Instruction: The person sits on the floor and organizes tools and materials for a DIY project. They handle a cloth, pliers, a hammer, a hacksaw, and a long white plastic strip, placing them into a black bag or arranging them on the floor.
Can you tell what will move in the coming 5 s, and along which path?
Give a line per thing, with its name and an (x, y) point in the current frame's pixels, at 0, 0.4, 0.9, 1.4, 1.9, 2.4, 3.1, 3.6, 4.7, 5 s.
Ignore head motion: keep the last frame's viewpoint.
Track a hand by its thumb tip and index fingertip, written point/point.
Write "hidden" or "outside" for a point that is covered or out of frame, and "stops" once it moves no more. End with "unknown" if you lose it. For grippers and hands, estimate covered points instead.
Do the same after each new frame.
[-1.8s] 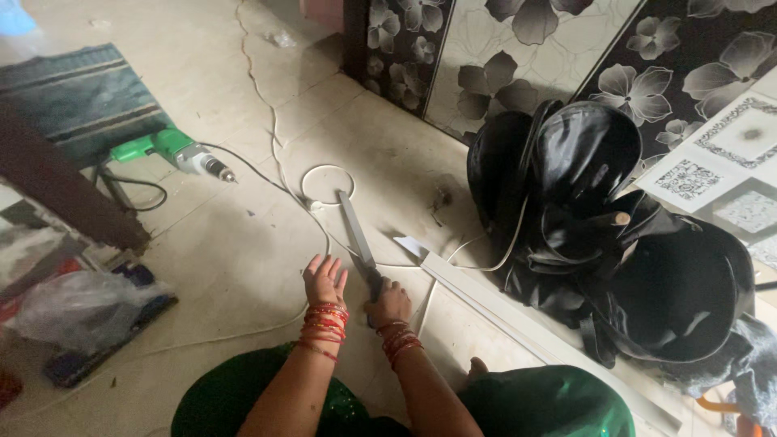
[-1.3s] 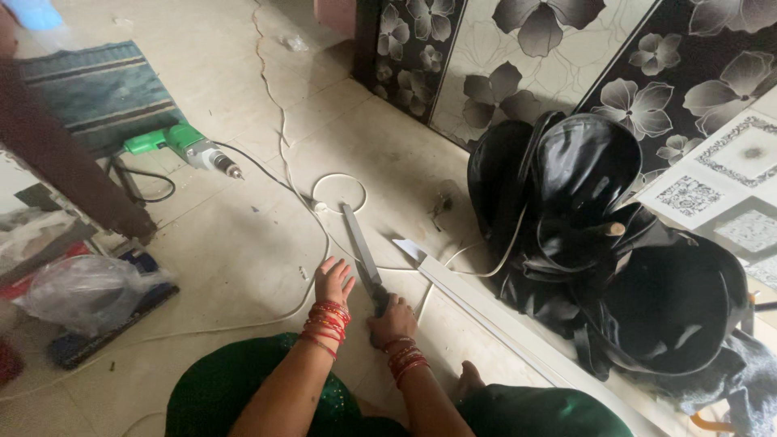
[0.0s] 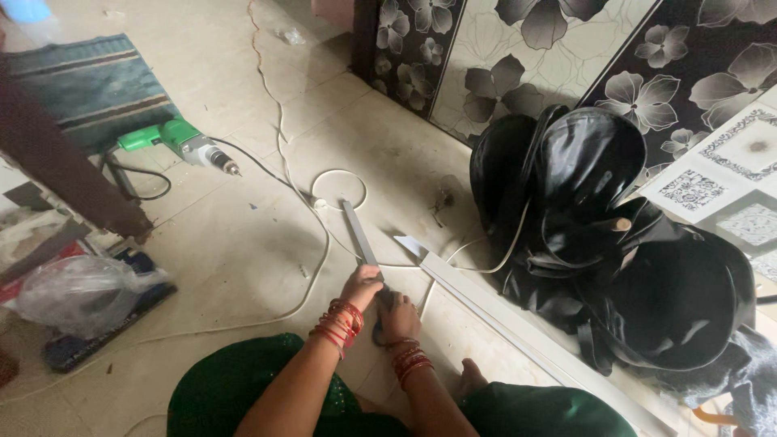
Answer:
clear plastic cup of screws: (446, 194) (446, 194) (431, 193) (418, 191) (363, 237) (364, 226) (369, 225) (367, 229) (366, 244) (366, 245)
long white plastic strip: (532, 336) (532, 336) (532, 336) (532, 336) (532, 336) (532, 336) (532, 336) (532, 336) (544, 359) (549, 361)
left hand: (380, 283)/(376, 270) (367, 263)/(360, 253) (373, 238)/(374, 233) (369, 234)/(367, 230) (354, 239)/(358, 238) (357, 231)/(361, 232) (360, 233)/(361, 234) (361, 233)/(363, 232) (354, 243)/(354, 245) (352, 243)/(353, 244)
right hand: (381, 304)/(393, 296) (389, 271)/(397, 268) (426, 201)/(434, 195) (424, 197)/(426, 191) (374, 239)/(368, 228) (456, 234)/(457, 236) (428, 212)/(426, 203) (433, 236)/(422, 226) (449, 305)/(458, 288) (441, 301)/(444, 286)

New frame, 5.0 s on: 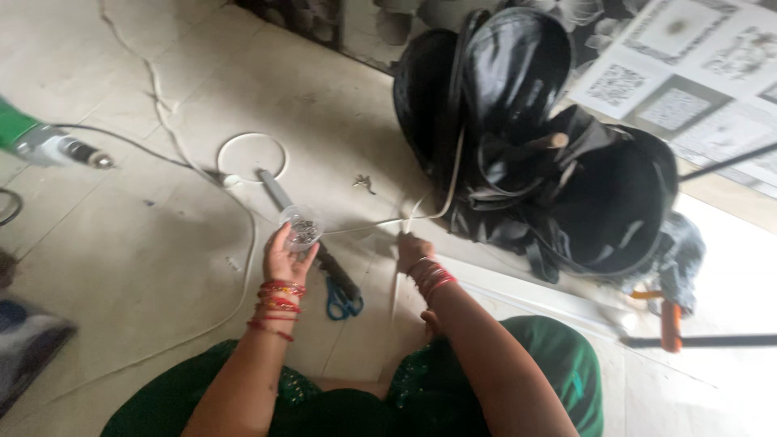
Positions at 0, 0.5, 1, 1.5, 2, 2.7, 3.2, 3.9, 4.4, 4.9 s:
clear plastic cup of screws: (300, 229) (303, 230) (306, 232) (314, 230) (322, 223) (323, 231) (355, 260) (371, 267) (537, 319) outside
long white plastic strip: (516, 290) (562, 301) (579, 307) (565, 297) stops
bunch of loose screws: (363, 183) (363, 183) (363, 183) (363, 183) (363, 183) (377, 214) (397, 238) (430, 241) (725, 401) outside
left hand: (285, 226)/(288, 226) (289, 227)/(294, 225) (292, 230)/(294, 229) (303, 223)/(309, 221) (308, 218)/(311, 216) (309, 227)/(314, 226) (340, 251)/(353, 254) (360, 261)/(369, 267) (524, 330)/(515, 314) outside
right hand: (402, 256)/(402, 240) (458, 257)/(459, 255) (478, 258)/(484, 257) (386, 207)/(385, 201) (371, 181)/(370, 172) (374, 224)/(368, 219) (377, 245)/(379, 242) (415, 230)/(413, 226) (650, 339)/(645, 321) outside

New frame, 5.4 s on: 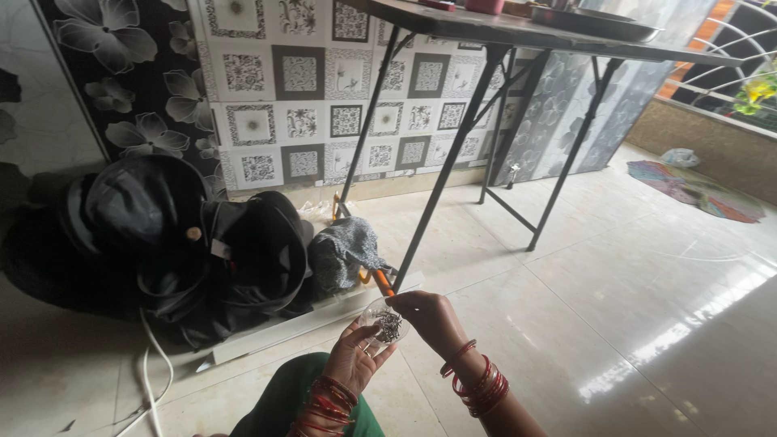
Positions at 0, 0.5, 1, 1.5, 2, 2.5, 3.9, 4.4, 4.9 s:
clear plastic cup of screws: (384, 323) (211, 362) outside outside outside outside outside outside outside
left hand: (375, 327)/(375, 312) (193, 380)/(195, 360) outside outside outside outside outside outside outside
right hand: (398, 308)/(391, 299) (230, 328)/(226, 321) (77, 419)/(71, 414) (108, 408)/(94, 413) (137, 406)/(136, 408) (107, 429)/(93, 420) outside outside outside

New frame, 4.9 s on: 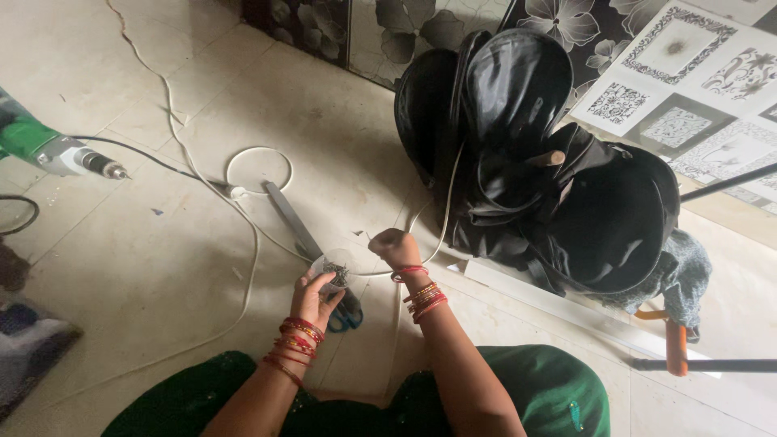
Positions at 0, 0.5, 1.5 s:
right hand: (371, 245)/(374, 244) (367, 256)/(370, 240) (376, 262)/(380, 261)

